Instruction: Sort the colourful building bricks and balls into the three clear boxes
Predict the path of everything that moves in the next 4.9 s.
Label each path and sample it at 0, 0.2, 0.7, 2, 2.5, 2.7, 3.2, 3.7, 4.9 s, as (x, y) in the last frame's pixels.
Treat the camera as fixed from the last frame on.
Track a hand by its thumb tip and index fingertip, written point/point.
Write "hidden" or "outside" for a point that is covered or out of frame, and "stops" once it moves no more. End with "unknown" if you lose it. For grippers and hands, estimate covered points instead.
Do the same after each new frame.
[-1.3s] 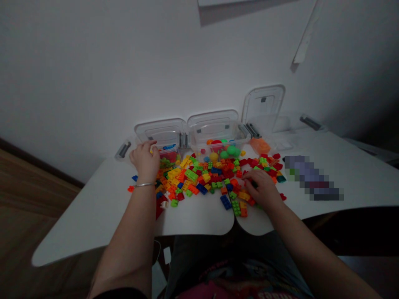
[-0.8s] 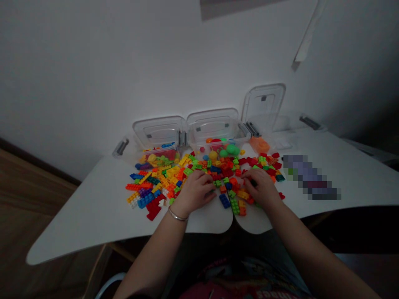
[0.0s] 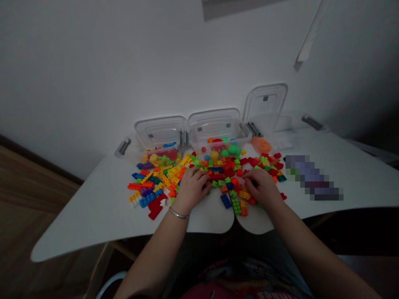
left hand: (210, 184)/(210, 180) (209, 183)/(208, 178) (208, 183)/(210, 178) (207, 182)/(210, 175) (210, 183)/(214, 174) (215, 189)/(222, 180) stops
right hand: (246, 180)/(243, 179) (245, 180)/(242, 179) (224, 177)/(222, 176) (238, 164)/(234, 163) (241, 167)/(239, 164) (240, 173)/(237, 165) (238, 174)/(231, 169) (237, 170)/(234, 168) (237, 166)/(232, 160)

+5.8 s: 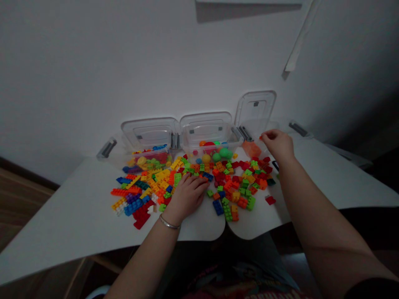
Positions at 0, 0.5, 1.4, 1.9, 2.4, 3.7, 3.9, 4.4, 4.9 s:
small yellow brick: hidden hidden hidden (228, 168) (235, 166) hidden hidden (270, 149) (270, 149)
left hand: (203, 191)/(211, 185) (203, 191)/(211, 184) (203, 191)/(210, 184) (203, 191)/(210, 183) (202, 191)/(210, 184) (196, 183)/(196, 172) stops
right hand: (263, 136)/(262, 137) (269, 134)/(264, 134) (223, 171)/(220, 170) (225, 169)/(225, 166) (226, 170)/(227, 164) (266, 136)/(263, 136) (264, 136)/(262, 135) (238, 181)/(236, 178) (242, 183)/(241, 179)

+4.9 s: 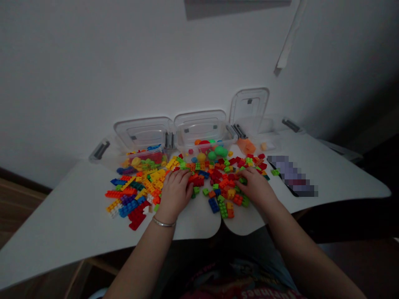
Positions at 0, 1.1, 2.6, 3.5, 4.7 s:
small light green brick: hidden (254, 165) (261, 149) stops
right hand: (237, 180)/(236, 177) (247, 167)/(249, 163) (263, 134)/(261, 133) (241, 174)/(238, 170) (268, 126)/(269, 125)

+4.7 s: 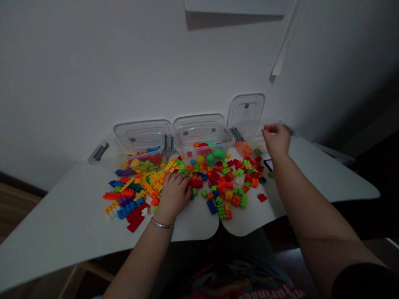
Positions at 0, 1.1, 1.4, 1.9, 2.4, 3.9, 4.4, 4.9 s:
small grey ball: hidden hidden hidden (238, 166) (239, 160) (234, 167) (216, 135) hidden
right hand: (264, 130)/(265, 129) (233, 170)/(232, 170) (232, 170)/(231, 169) (234, 168)/(233, 168) (239, 159)/(241, 160) (233, 169)/(233, 167) (215, 137)/(217, 135) (199, 142)/(201, 143)

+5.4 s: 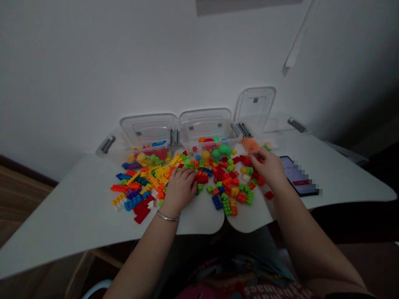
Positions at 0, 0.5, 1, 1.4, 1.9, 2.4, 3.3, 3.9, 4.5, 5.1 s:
lime green brick: (247, 170) (247, 170) (247, 170) (248, 168) (250, 166) (276, 124) (272, 136) (270, 144) stops
right hand: (249, 157)/(248, 157) (246, 170)/(246, 166) (244, 169)/(245, 167) (247, 169)/(244, 167) (248, 167)/(247, 161) (273, 127)/(275, 122) (266, 130)/(265, 129) (221, 167)/(216, 163) (220, 167)/(213, 163) (222, 163)/(219, 164)

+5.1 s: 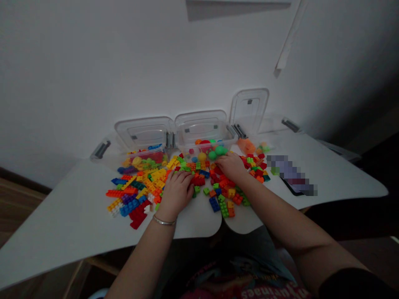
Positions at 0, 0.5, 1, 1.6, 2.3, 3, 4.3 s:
thin red toy piece: hidden (219, 164) (223, 158) (207, 168) (134, 140) hidden hidden
left hand: (192, 184)/(196, 177) (192, 184)/(196, 177) (194, 182)/(197, 175) (205, 171)/(207, 168) (130, 141)/(135, 138) (143, 145)/(145, 143) (187, 176)/(191, 174)
right hand: (219, 164)/(216, 165) (220, 166)/(219, 165) (223, 162)/(221, 156) (211, 175)/(207, 169) (243, 163)/(237, 162) (245, 162)/(239, 160) (225, 162)/(223, 162)

